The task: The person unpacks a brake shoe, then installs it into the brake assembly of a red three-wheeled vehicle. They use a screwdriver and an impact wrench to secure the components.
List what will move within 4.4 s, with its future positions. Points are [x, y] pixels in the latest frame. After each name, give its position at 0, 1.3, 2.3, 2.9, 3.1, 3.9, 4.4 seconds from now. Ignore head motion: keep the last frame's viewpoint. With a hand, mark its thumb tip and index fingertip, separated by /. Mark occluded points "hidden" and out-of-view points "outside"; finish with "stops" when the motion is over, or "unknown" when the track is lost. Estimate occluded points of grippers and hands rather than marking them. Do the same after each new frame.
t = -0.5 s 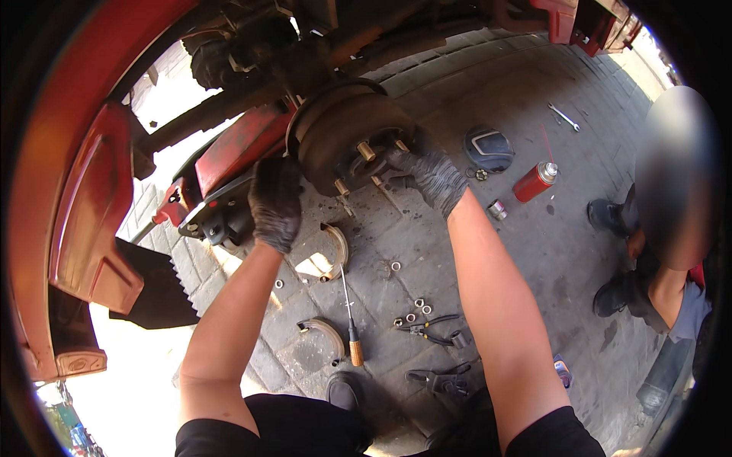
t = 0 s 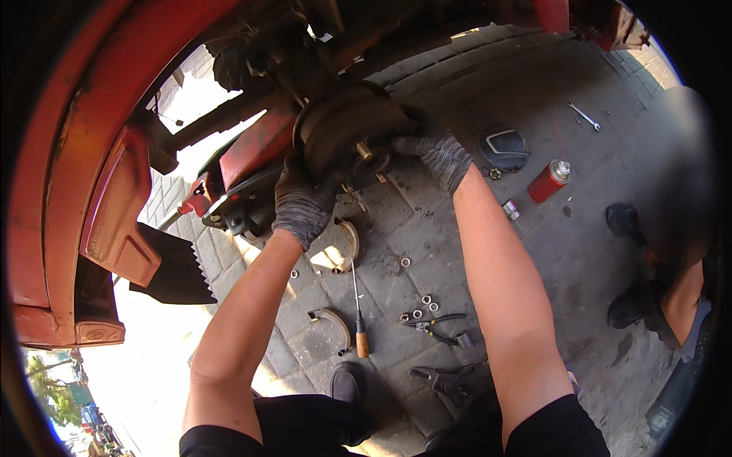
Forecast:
dark brake drum with wheel studs: [355, 139] [413, 278] [447, 290] [412, 322] [421, 347] [474, 302] [474, 301]
curved rusty brake shoe: [336, 323] [336, 323] [336, 323] [336, 323] [336, 323] [321, 312] [318, 306]
left hand: [341, 169]/[307, 158] [383, 308]/[374, 263] [427, 320]/[441, 262] [392, 345]/[394, 311] [404, 371]/[410, 335] [308, 313]/[328, 297] [301, 297]/[333, 287]
right hand: [388, 141]/[392, 111] [444, 229]/[442, 248] [432, 281]/[461, 273] [452, 347]/[459, 298] [435, 371]/[433, 331] [488, 324]/[495, 295] [482, 323]/[495, 295]

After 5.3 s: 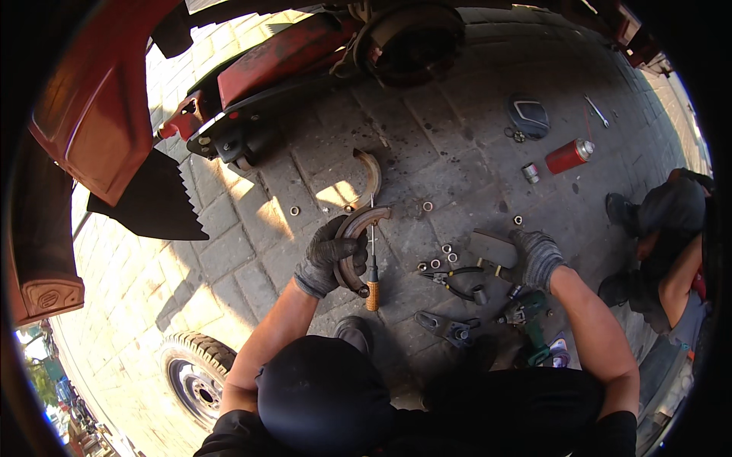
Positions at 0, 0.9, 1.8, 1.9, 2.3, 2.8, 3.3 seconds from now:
dark brake drum with wheel studs: [494, 252] [492, 251] [492, 251] [491, 251] [489, 250] [488, 165] [456, 104]
curved rusty brake shoe: [348, 243] [335, 247] [315, 234] [290, 232] [298, 237] [315, 249] [355, 275]
left hand: [352, 243]/[367, 222] [328, 231]/[357, 239] [305, 221]/[323, 228] [291, 223]/[288, 224] [315, 225]/[305, 213] [479, 208]/[461, 135] [462, 118]/[439, 94]
right hand: [504, 273]/[513, 246] [503, 272]/[511, 245] [502, 274]/[511, 246] [502, 274]/[509, 245] [501, 274]/[507, 242] [522, 205]/[506, 138] [515, 87]/[478, 82]

